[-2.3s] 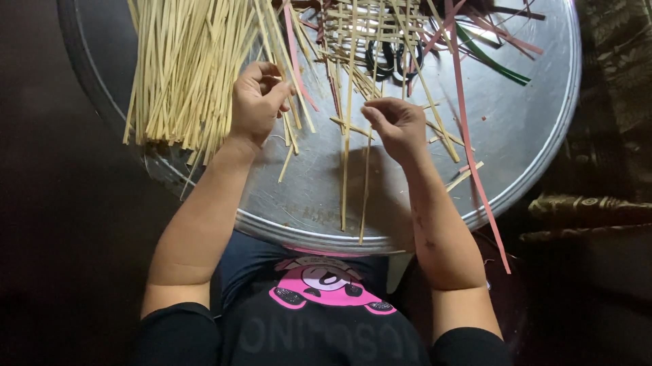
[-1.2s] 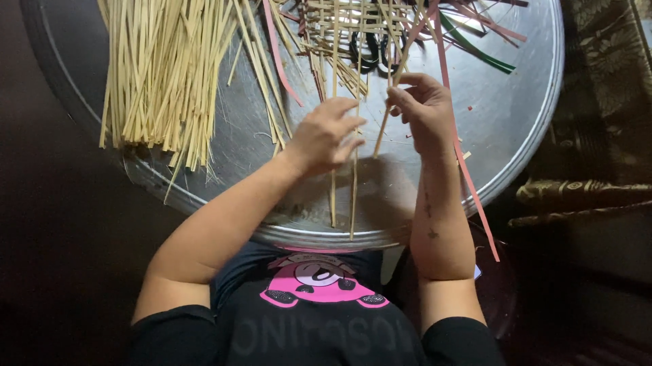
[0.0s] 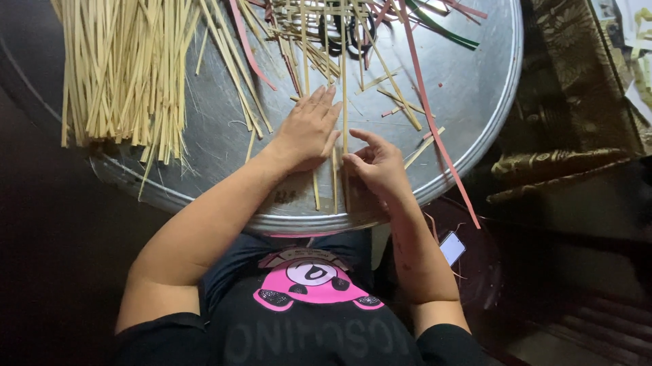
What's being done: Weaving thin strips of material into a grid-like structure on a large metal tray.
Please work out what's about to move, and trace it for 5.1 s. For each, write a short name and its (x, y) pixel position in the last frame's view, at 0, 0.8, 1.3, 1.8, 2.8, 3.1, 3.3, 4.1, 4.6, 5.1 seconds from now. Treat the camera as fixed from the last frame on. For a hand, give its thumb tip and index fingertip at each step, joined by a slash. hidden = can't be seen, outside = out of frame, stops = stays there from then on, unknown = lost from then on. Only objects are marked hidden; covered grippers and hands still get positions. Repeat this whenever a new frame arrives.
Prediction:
long pale bamboo strip: (344, 94) (343, 89) (343, 89) (343, 89) (343, 89) (343, 89) (343, 89) (343, 89) (334, 99) (334, 105)
long pale bamboo strip: hidden hidden hidden hidden (18, 37) (197, 2) outside hidden hidden (363, 9)
left hand: (342, 133)/(342, 102) (314, 92)/(310, 83) (120, 44)/(126, 36) (62, 89)/(77, 110) (36, 41)/(49, 36) (173, 34)/(182, 37) (297, 48)/(303, 45) (272, 40)/(282, 28) (238, 28)/(244, 20) (314, 75)/(314, 68)
right hand: (345, 157)/(350, 131) (373, 57)/(383, 49) (375, 61)/(385, 53) (374, 59)/(385, 53) (379, 53)/(388, 49) (377, 45)/(377, 42) (345, 63)/(347, 59) (351, 60)/(350, 60) (335, 80)/(337, 81) (345, 56)/(348, 50)

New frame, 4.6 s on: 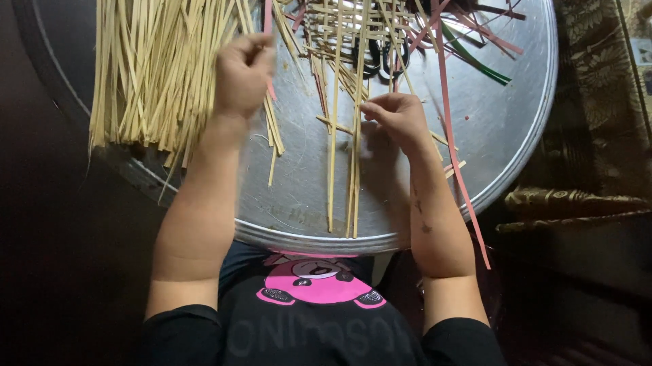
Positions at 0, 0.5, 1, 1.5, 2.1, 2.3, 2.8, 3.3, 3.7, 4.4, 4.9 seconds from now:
long pale bamboo strip: hidden (401, 42) (452, 63) (434, 71) (457, 79) (467, 126) (453, 182) (442, 208) (430, 212) (416, 216) (416, 216)
left hand: (273, 48)/(280, 41) (342, 102)/(343, 94) (343, 117)/(350, 117) (356, 129)/(359, 126) (347, 113)/(350, 111) (342, 113)/(345, 113) (333, 204)/(335, 199) (330, 232)/(331, 217) (343, 255)/(349, 232) (353, 283)/(354, 232) (354, 279)/(352, 231)
right hand: (361, 106)/(363, 106) (376, 87)/(379, 79) (419, 75)/(408, 76) (418, 80)/(418, 71) (425, 91)/(440, 76) (425, 138)/(458, 114) (403, 193)/(411, 183) (389, 206)/(397, 200) (385, 209)/(392, 205) (368, 185)/(373, 182) (355, 182)/(359, 170)

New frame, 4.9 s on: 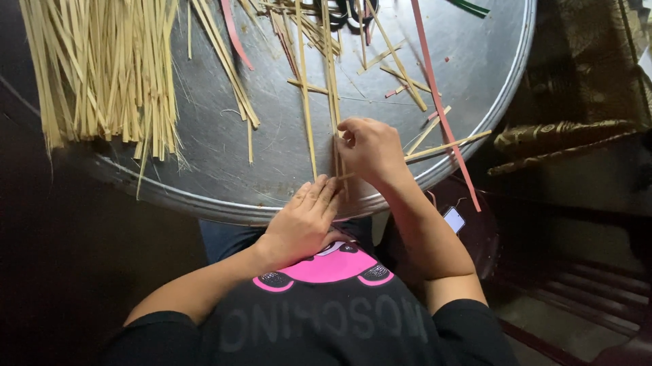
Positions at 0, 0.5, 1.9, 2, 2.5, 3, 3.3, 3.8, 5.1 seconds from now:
long pale bamboo strip: (333, 85) (336, 84) (332, 76) (333, 75) (342, 69) (356, 51) (366, 43) (347, 72) (341, 78)
long pale bamboo strip: (405, 159) (405, 159) (405, 159) (405, 159) (405, 159) (405, 159) (405, 159) (405, 159) (392, 165)
left hand: (351, 239)/(342, 192) (341, 233)/(341, 193) (340, 227)/(340, 192) (339, 227)/(341, 191) (333, 227)/(341, 190) (332, 227)/(341, 191) (333, 220)/(341, 192) (338, 226)/(341, 190) (316, 205)/(308, 187)
right hand: (339, 141)/(340, 128) (342, 143)/(339, 131) (338, 90)/(340, 98) (341, 88)/(341, 96) (347, 79)/(346, 64) (352, 49)/(352, 48) (366, 36)/(365, 35) (345, 77)/(351, 68) (341, 178)/(339, 171)

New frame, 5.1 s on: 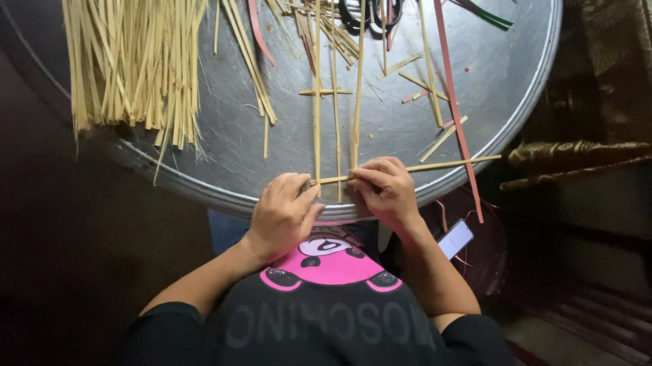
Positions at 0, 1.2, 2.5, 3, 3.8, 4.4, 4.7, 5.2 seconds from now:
long pale bamboo strip: (405, 170) (414, 180) (413, 179) stops
left hand: (325, 205)/(319, 187) (342, 203)/(338, 184) (326, 200)/(328, 181) (326, 197)/(325, 183) (354, 212)/(362, 183) (330, 200)/(339, 178) (336, 205)/(345, 185) (335, 209)/(344, 191)
right hand: (353, 180)/(351, 173) (358, 186)/(355, 173) (343, 195)/(341, 181) (342, 190)/(336, 180) (372, 182)/(374, 165) (356, 185)/(347, 167) (358, 191)/(346, 176) (340, 137)/(337, 125)

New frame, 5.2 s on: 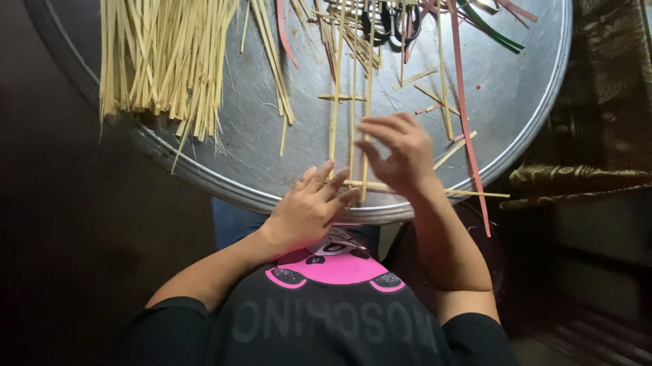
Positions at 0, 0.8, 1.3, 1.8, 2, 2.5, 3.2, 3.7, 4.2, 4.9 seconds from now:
long pale bamboo strip: (441, 48) (438, 42) (456, 59) (437, 67) (411, 69) (383, 85) (380, 88) (380, 90) stops
left hand: (345, 210)/(355, 193) (348, 210)/(358, 190) (346, 209)/(353, 183) (337, 200)/(345, 178) (341, 201)/(346, 178) (341, 204)/(347, 183) (343, 208)/(348, 186) (344, 210)/(349, 188) (344, 211)/(350, 189) (339, 207)/(342, 197)
right hand: (356, 140)/(355, 129) (441, 93)/(445, 84) (441, 122)/(446, 115) (404, 129)/(409, 125) (392, 130)/(397, 119) (381, 145)/(385, 124) (381, 157)/(390, 141) (374, 163)/(375, 146) (380, 163)/(384, 144) (371, 154)/(370, 145)

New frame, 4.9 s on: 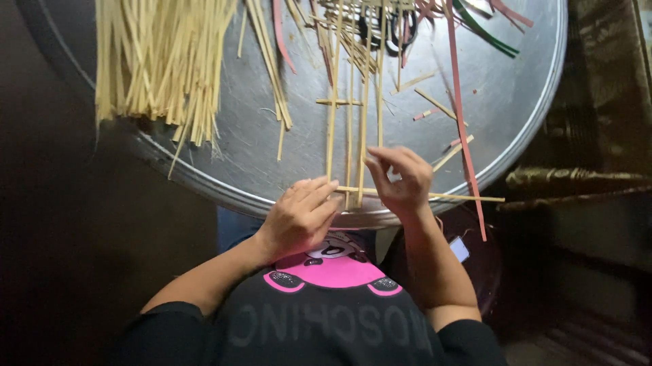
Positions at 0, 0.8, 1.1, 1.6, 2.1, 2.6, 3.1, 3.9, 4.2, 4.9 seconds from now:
long pale bamboo strip: (416, 194) (421, 192) (422, 192) (423, 192) (420, 191) (420, 191) (419, 191) (428, 187) stops
left hand: (337, 212)/(340, 201) (365, 215)/(371, 191) (366, 191)/(374, 169) (356, 191)/(372, 177) (353, 175)/(372, 156) (356, 182)/(375, 164) (370, 197)/(385, 182) (369, 202)/(383, 183) (370, 198)/(381, 184) (362, 197)/(385, 184)
right hand: (369, 158)/(368, 150) (393, 203)/(396, 196) (400, 198)/(401, 191) (399, 191)/(396, 181) (392, 193)/(391, 185) (393, 194)/(392, 186) (394, 193)/(391, 184) (414, 189)/(413, 188) (408, 191)/(408, 187) (404, 189)/(399, 184)

